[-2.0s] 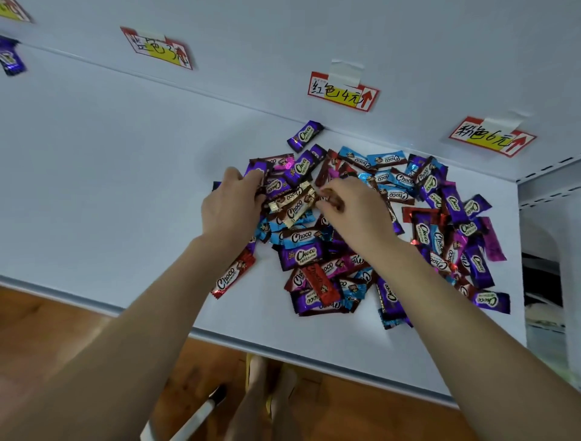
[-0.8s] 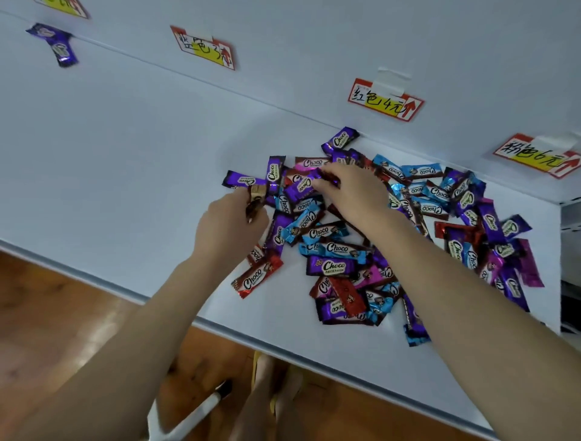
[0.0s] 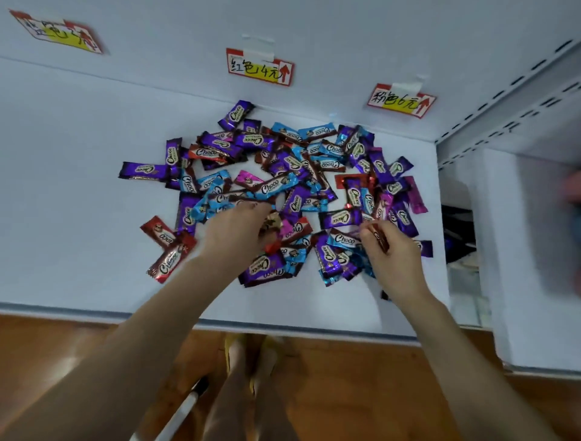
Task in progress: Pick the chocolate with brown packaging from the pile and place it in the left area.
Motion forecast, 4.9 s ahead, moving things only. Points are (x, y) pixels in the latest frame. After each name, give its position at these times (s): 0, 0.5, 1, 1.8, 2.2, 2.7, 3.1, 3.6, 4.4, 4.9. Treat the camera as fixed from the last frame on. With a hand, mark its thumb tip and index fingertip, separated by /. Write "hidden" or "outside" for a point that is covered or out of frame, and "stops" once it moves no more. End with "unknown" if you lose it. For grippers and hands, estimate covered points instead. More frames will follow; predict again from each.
bunch of brown and gold chocolates: (271, 223) (290, 230) (265, 220) (191, 210) outside outside outside outside outside outside
bunch of brown and gold chocolates: (378, 235) (366, 269) (348, 269) (324, 208) (171, 155) outside outside outside outside outside
left hand: (277, 226)/(270, 200) (296, 233)/(283, 218) (264, 223)/(254, 211) (203, 213)/(176, 207) outside outside outside outside outside outside
right hand: (363, 229)/(358, 230) (357, 262)/(358, 250) (333, 264)/(337, 256) (308, 205)/(315, 195) (121, 159)/(139, 150) outside outside outside outside outside

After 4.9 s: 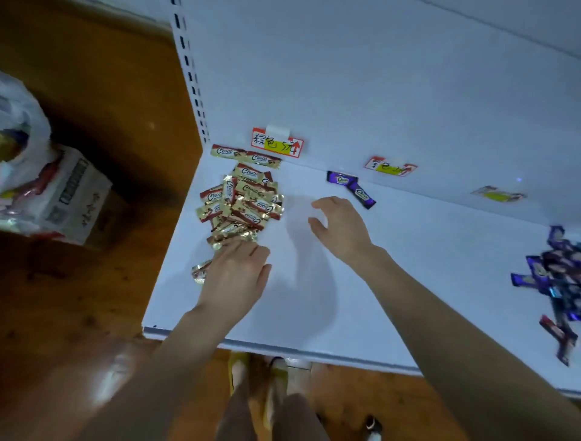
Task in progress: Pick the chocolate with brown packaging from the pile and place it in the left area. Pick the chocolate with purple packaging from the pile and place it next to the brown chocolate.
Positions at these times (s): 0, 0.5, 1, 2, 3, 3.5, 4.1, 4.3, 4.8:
bunch of purple chocolates: hidden hidden hidden (537, 284) (540, 246) (552, 234) (535, 270) (540, 271) (559, 276)
bunch of purple chocolates: hidden hidden hidden outside (573, 259) outside outside outside outside
left hand: (257, 278)/(259, 265) (447, 327)/(458, 319) (537, 352)/(547, 343) (531, 285)/(535, 283) (549, 244)/(538, 243) (555, 240)/(541, 234) (550, 279)/(526, 269) (552, 280)/(530, 268) (560, 284)/(562, 285)
right hand: (312, 215)/(312, 200) (558, 319)/(558, 305) outside outside/(580, 251) (571, 261)/(572, 246) outside (564, 252)/outside outside outside

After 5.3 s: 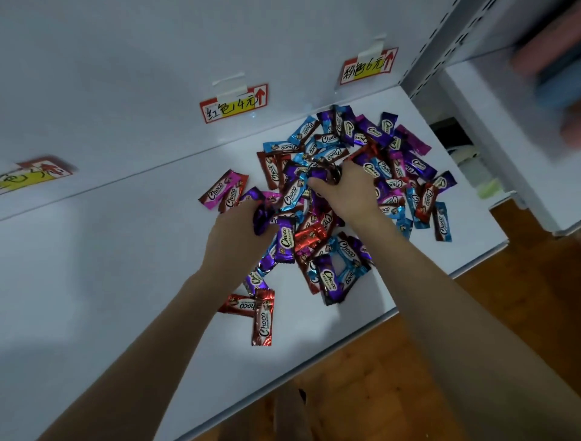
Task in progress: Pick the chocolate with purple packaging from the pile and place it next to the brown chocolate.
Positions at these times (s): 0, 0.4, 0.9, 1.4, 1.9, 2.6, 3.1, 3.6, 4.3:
bunch of purple chocolates: (263, 216) (286, 223) (248, 228) (283, 244) (260, 238) (229, 241) (43, 322) outside outside
bunch of purple chocolates: (325, 175) (363, 185) (327, 268) (400, 250) (376, 241) (384, 206) (163, 211) outside outside
left hand: (275, 216)/(264, 212) (295, 227)/(275, 221) (258, 227)/(251, 210) (286, 253)/(274, 224) (271, 246)/(261, 225) (241, 245)/(227, 218) (50, 332)/(27, 322) outside outside
right hand: (308, 175)/(326, 177) (348, 185)/(353, 191) (312, 275)/(331, 275) (380, 258)/(389, 255) (361, 249)/(373, 231) (359, 218)/(368, 212) (127, 236)/(146, 205) outside outside

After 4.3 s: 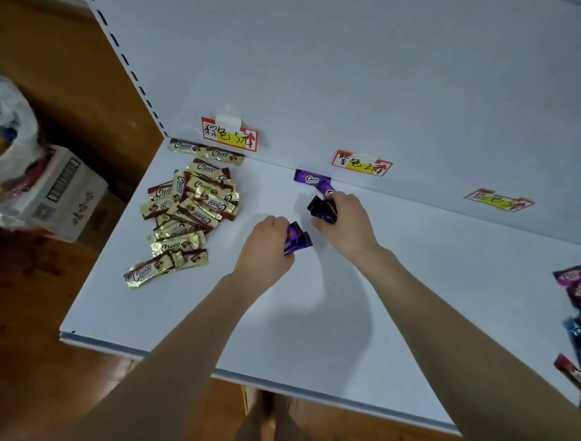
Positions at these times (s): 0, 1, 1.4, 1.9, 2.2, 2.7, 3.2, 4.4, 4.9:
bunch of purple chocolates: (296, 238) (275, 233) (275, 233) hidden hidden hidden hidden hidden hidden
bunch of purple chocolates: hidden hidden hidden hidden hidden outside outside (578, 295) outside
left hand: (284, 242)/(283, 228) (345, 280)/(342, 260) (491, 337)/(506, 314) outside outside (556, 367)/(580, 353) outside outside/(580, 288) outside
right hand: (315, 215)/(324, 206) (402, 245)/(410, 226) outside outside outside outside outside outside outside

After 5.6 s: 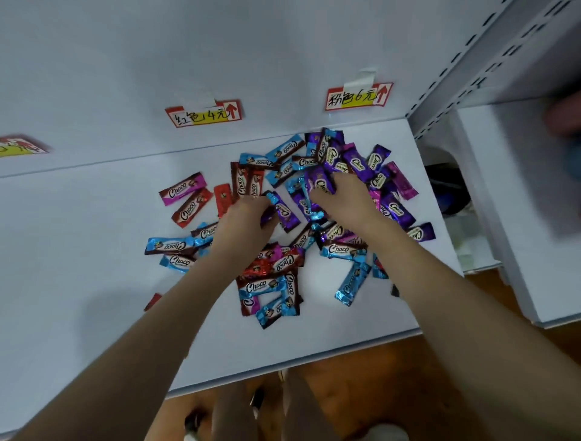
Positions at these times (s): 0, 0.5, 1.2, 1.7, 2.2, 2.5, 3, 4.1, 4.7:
bunch of purple chocolates: (269, 215) (285, 213) (338, 220) (289, 197) (306, 196) (308, 198) (377, 201) (386, 199) (317, 200)
bunch of purple chocolates: (319, 181) (395, 219) (414, 226) (391, 213) (452, 224) (429, 228) (426, 225) (440, 229) (393, 213)
left hand: (274, 212)/(270, 204) (290, 219)/(284, 192) (347, 224)/(333, 219) (305, 198)/(286, 199) (316, 209)/(299, 198) (321, 205)/(309, 205) (388, 206)/(369, 203) (398, 208)/(378, 202) (334, 212)/(330, 205)
right hand: (311, 189)/(330, 198) (380, 220)/(377, 223) (401, 221)/(409, 227) (375, 211)/(389, 221) (436, 229)/(432, 233) (413, 226)/(428, 225) (410, 227)/(422, 234) (427, 234)/(428, 236) (376, 214)/(386, 206)

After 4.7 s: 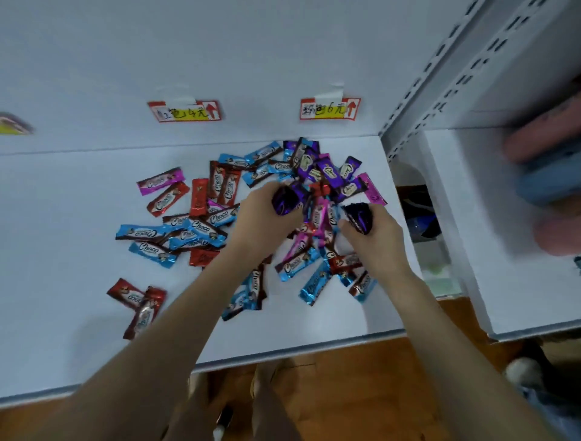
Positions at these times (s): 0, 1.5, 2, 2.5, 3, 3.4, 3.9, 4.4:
bunch of purple chocolates: (287, 199) outside outside outside outside outside hidden hidden
bunch of purple chocolates: (359, 217) outside outside outside outside outside hidden hidden
left hand: (300, 209)/(295, 202) outside outside outside outside (78, 248)/(81, 227) (187, 228)/(188, 212) (234, 222)/(239, 201)
right hand: (341, 216)/(351, 209) outside outside outside outside (151, 189)/(168, 182) (275, 203)/(279, 194) (321, 220)/(323, 216)

